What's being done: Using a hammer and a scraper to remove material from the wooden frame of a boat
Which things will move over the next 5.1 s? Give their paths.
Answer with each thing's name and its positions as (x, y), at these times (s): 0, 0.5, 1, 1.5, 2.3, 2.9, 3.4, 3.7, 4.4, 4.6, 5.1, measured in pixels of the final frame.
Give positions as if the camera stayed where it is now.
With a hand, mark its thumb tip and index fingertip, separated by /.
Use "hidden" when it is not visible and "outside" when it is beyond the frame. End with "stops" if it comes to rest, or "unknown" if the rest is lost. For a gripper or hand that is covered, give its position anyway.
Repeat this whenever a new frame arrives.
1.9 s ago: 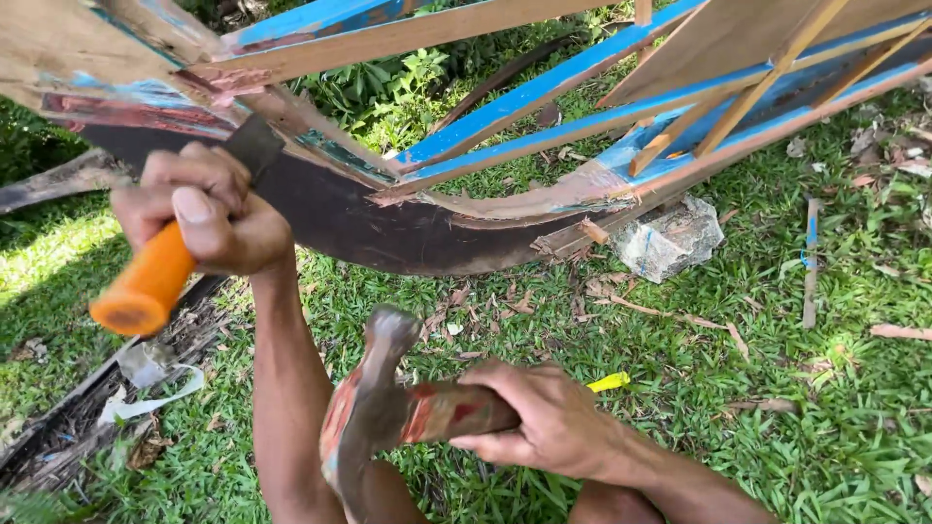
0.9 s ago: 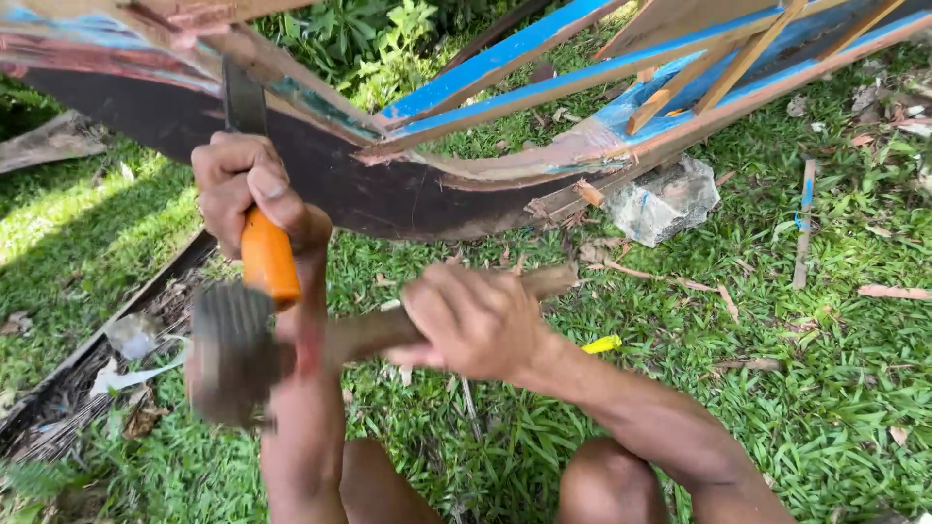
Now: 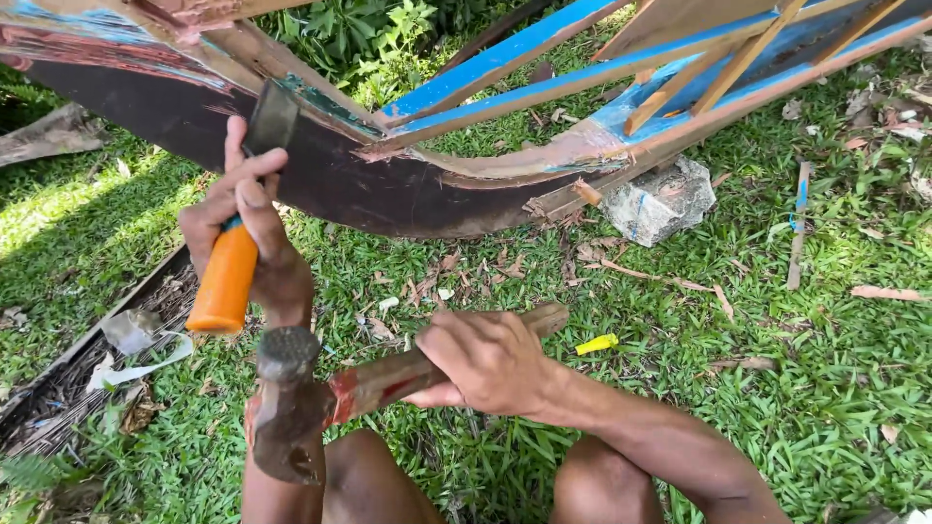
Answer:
scraper with orange handle: (243, 211) (276, 205) (277, 207) (364, 156) (470, 95) (433, 53) (426, 53) (431, 54) (433, 59) (426, 168) (443, 89)
claw hammer with wooden handle: (382, 381) (392, 418) (408, 402) (494, 287) (674, 264) (714, 154) (680, 69) (589, 97) (577, 117) (610, 138) (680, 109)
left hand: (248, 186)/(278, 204) (273, 178)/(290, 177) (270, 179)/(276, 181) (463, 197)/(451, 184) (524, 58)/(508, 65) outside/(458, 13) outside (439, 16)/(456, 9) (478, 16)/(452, 39) (466, 127)/(454, 152) (481, 55)/(477, 62)
right hand: (402, 401)/(434, 348) (427, 429)/(440, 367) (415, 379)/(447, 342) (494, 318)/(526, 295) (643, 293)/(628, 298) (689, 184)/(660, 184) (617, 93)/(639, 113) (555, 135)/(578, 145) (548, 158)/(548, 171) (560, 179)/(578, 198) (610, 152)/(634, 166)

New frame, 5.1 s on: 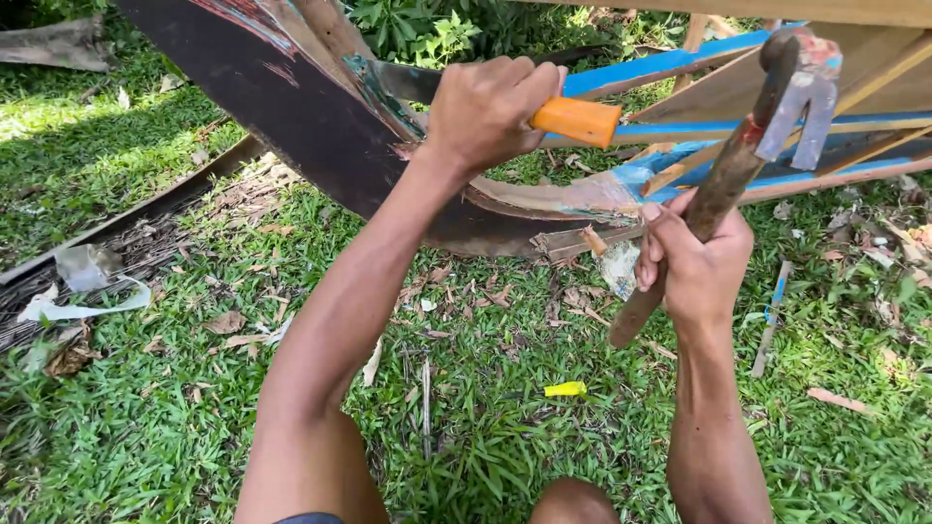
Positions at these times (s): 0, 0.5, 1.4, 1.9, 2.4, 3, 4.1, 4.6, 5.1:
scraper with orange handle: (502, 105) (503, 91) (487, 67) (492, 69) (485, 92) (482, 80) (301, 114) (385, 231) (545, 224)
claw hammer with wooden handle: (725, 182) (776, 171) (681, 150) (742, 154) (609, 181) (707, 183) (596, 313) (620, 350) (641, 349)
left hand: (548, 83)/(544, 88) (544, 63)/(534, 81) (539, 35)/(519, 57) (519, 48)/(516, 59) (543, 52)/(517, 63) (516, 55)/(516, 71) (334, 89)/(301, 68) (436, 243)/(438, 228) (587, 219)/(591, 226)
right hand: (648, 205)/(669, 224) (680, 193)/(700, 209) (626, 183)/(634, 179) (657, 156)/(672, 195) (565, 218)/(583, 229) (631, 217)/(651, 231) (584, 335)/(581, 333) (613, 368)/(590, 359) (609, 367)/(611, 369)

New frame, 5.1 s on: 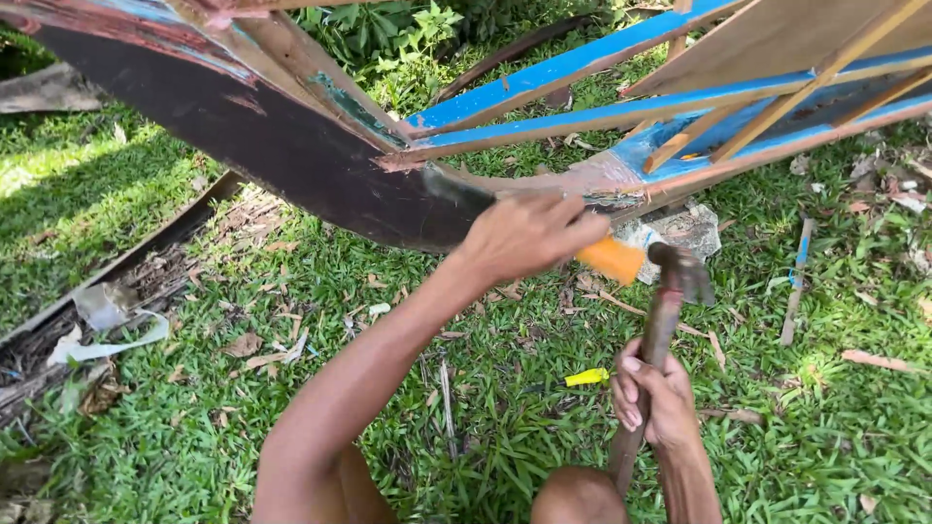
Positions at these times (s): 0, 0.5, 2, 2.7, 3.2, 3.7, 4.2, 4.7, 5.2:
scraper with orange handle: (539, 226) (527, 169) (518, 130) (501, 135) (576, 202) (496, 126) (497, 119) (488, 106) (467, 165)
claw hammer with wooden handle: (655, 342) (694, 333) (680, 187) (718, 180) (740, 189) (728, 200) (657, 173) (605, 175) (610, 188)
left hand: (583, 215)/(587, 224) (598, 154)/(562, 158) (570, 90)/(559, 93) (539, 99)/(539, 109) (627, 179)/(626, 175) (536, 90)/(535, 92) (541, 83)/(530, 91) (507, 67)/(517, 72) (523, 124)/(487, 155)
right hand: (624, 364)/(627, 365) (657, 360)/(664, 358) (605, 235)/(603, 254) (642, 207)/(657, 216) (659, 219)/(665, 245) (653, 231)/(671, 243) (591, 223)/(587, 210) (567, 212)/(578, 217) (581, 228)/(591, 224)

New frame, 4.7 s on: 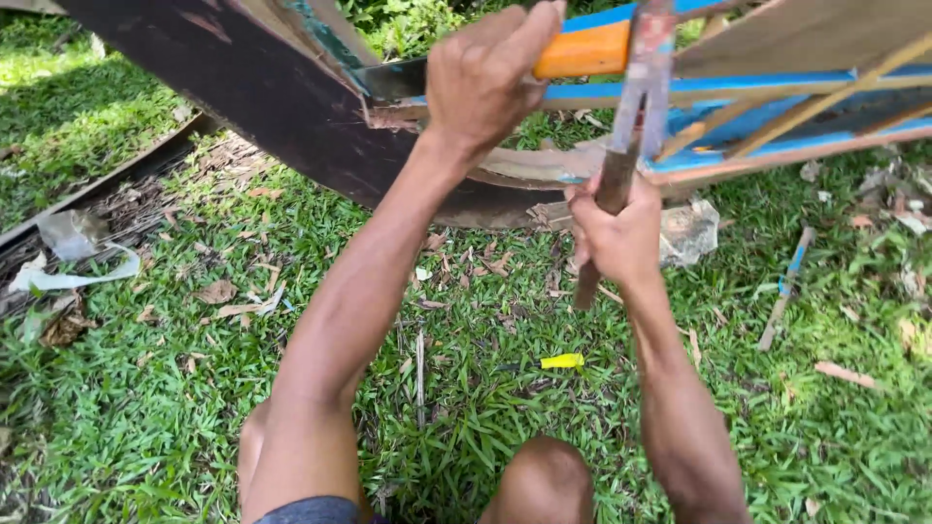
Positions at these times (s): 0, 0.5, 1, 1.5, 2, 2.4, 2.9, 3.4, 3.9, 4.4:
scraper with orange handle: (502, 63) (471, 129) (500, 94) (504, 73) (508, 65) (505, 48) (498, 42) (495, 36) (529, 151) (486, 40)
claw hammer with wooden handle: (622, 160) (624, 175) (705, 177) (742, 171) (809, 185) (846, 192) (838, 177) (739, 137) (714, 168) (862, 202)
left hand: (530, 19)/(542, 26) (541, 89)/(495, 121) (549, 64)/(560, 66) (538, 41)/(555, 35) (547, 36)/(551, 39) (547, 16)/(548, 23) (555, 23)/(546, 20) (521, 23)/(532, 19) (591, 138)/(582, 139) (515, 17)/(525, 23)
right hand: (573, 196)/(585, 203) (586, 215)/(598, 212) (629, 212)/(651, 229) (653, 202)/(674, 222) (715, 189)/(736, 204) (790, 170)/(812, 199) (809, 137)/(775, 175) (668, 143)/(646, 190) (641, 196)/(655, 217) (804, 169)/(826, 200)

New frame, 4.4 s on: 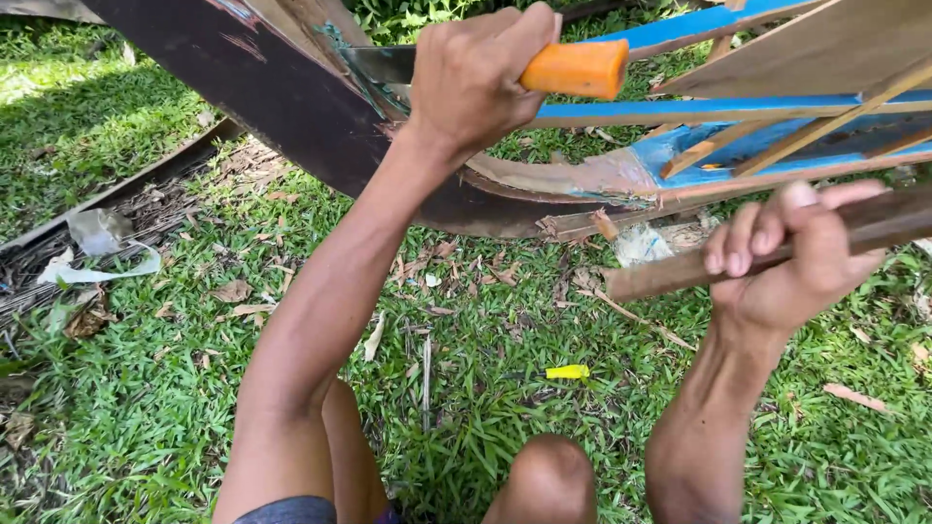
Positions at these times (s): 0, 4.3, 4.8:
scraper with orange handle: (495, 67) (238, 133) (499, 194)
left hand: (523, 46)/(532, 53) (250, 127)/(225, 111) (512, 200)/(525, 210)
right hand: (797, 196)/(818, 227) (454, 389)/(447, 402) unknown

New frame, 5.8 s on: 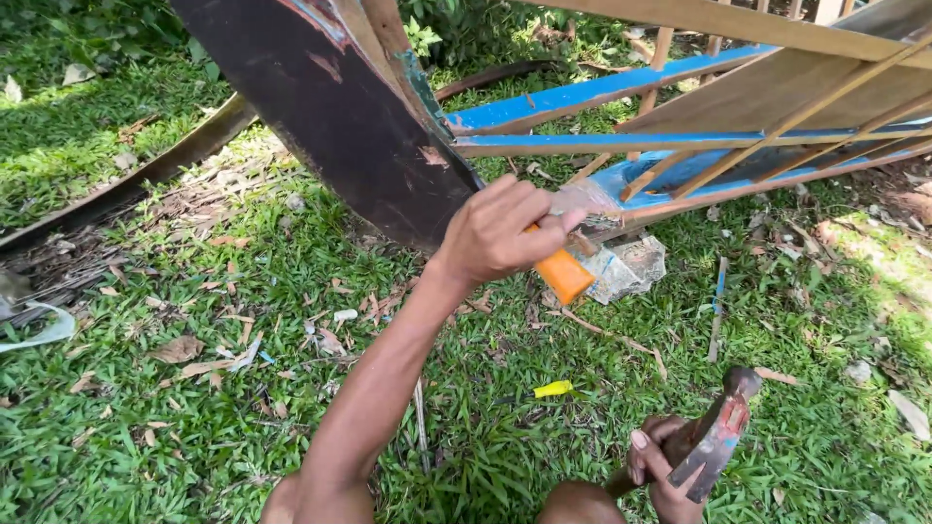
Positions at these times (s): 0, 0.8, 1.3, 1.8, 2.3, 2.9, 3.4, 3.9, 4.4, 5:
scraper with orange handle: (524, 230) (499, 236) (517, 240) (568, 270) (506, 264) (462, 247) (414, 283) (424, 264) (437, 264) (439, 267)
claw hammer with wooden handle: (699, 441) (677, 438) (605, 316) (696, 399) (646, 421) (610, 430) (596, 440) (577, 441) (552, 437) (540, 438)
left hand: (577, 212)/(544, 230) (562, 208)/(516, 231) (562, 243)/(534, 238) (619, 264)/(584, 264) (542, 248)/(524, 266) (481, 221)/(462, 220) (431, 235)/(434, 218) (436, 218)/(438, 207) (443, 220)/(444, 206) (449, 222)/(445, 200)
right hand: (631, 436)/(652, 454) (617, 351)/(621, 371) (574, 317)/(585, 329) (643, 385)/(650, 403) (608, 413)/(609, 442) (581, 441)/(589, 453) (577, 456)/(595, 451) (563, 451)/(577, 430) (522, 412)/(556, 418) (509, 421)/(550, 424)

